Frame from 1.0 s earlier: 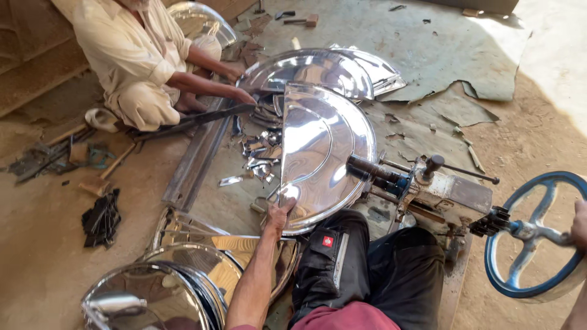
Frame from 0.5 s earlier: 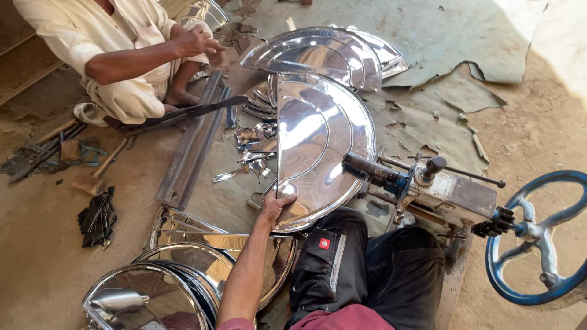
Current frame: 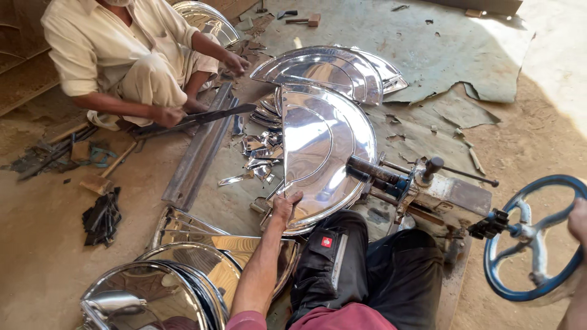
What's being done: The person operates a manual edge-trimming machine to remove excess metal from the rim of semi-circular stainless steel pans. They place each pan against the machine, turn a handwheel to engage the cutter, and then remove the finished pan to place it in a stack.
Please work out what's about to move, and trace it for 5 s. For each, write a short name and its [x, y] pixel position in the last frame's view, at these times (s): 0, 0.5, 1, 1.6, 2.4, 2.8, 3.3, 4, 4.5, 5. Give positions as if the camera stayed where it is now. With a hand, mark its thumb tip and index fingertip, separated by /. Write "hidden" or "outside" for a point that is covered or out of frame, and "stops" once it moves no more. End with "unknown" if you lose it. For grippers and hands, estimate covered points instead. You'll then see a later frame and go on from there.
semi-circular stainless steel pan: [325, 154] [326, 150] [325, 145] [326, 143] [323, 142] [323, 142] [315, 136] [315, 132] [316, 132] [315, 125]
blue metal handwheel: [536, 237] [544, 240] [543, 238] [540, 239] [543, 240] [547, 239] [544, 240] [548, 243] [546, 247] [552, 246]
left hand: [305, 187]/[300, 182] [312, 189]/[308, 183] [316, 184]/[313, 178] [320, 179]/[311, 176] [327, 177]/[320, 173] [327, 173]/[316, 173] [311, 158]/[309, 169] [309, 144]/[304, 155] [311, 142]/[301, 154] [312, 138]/[311, 146]
right hand: [568, 202]/[578, 208] [581, 228]/outside [579, 223]/outside [562, 172]/outside [578, 173]/outside [583, 211]/outside [577, 198]/outside [578, 265]/outside [581, 199]/outside [560, 294]/[572, 300]

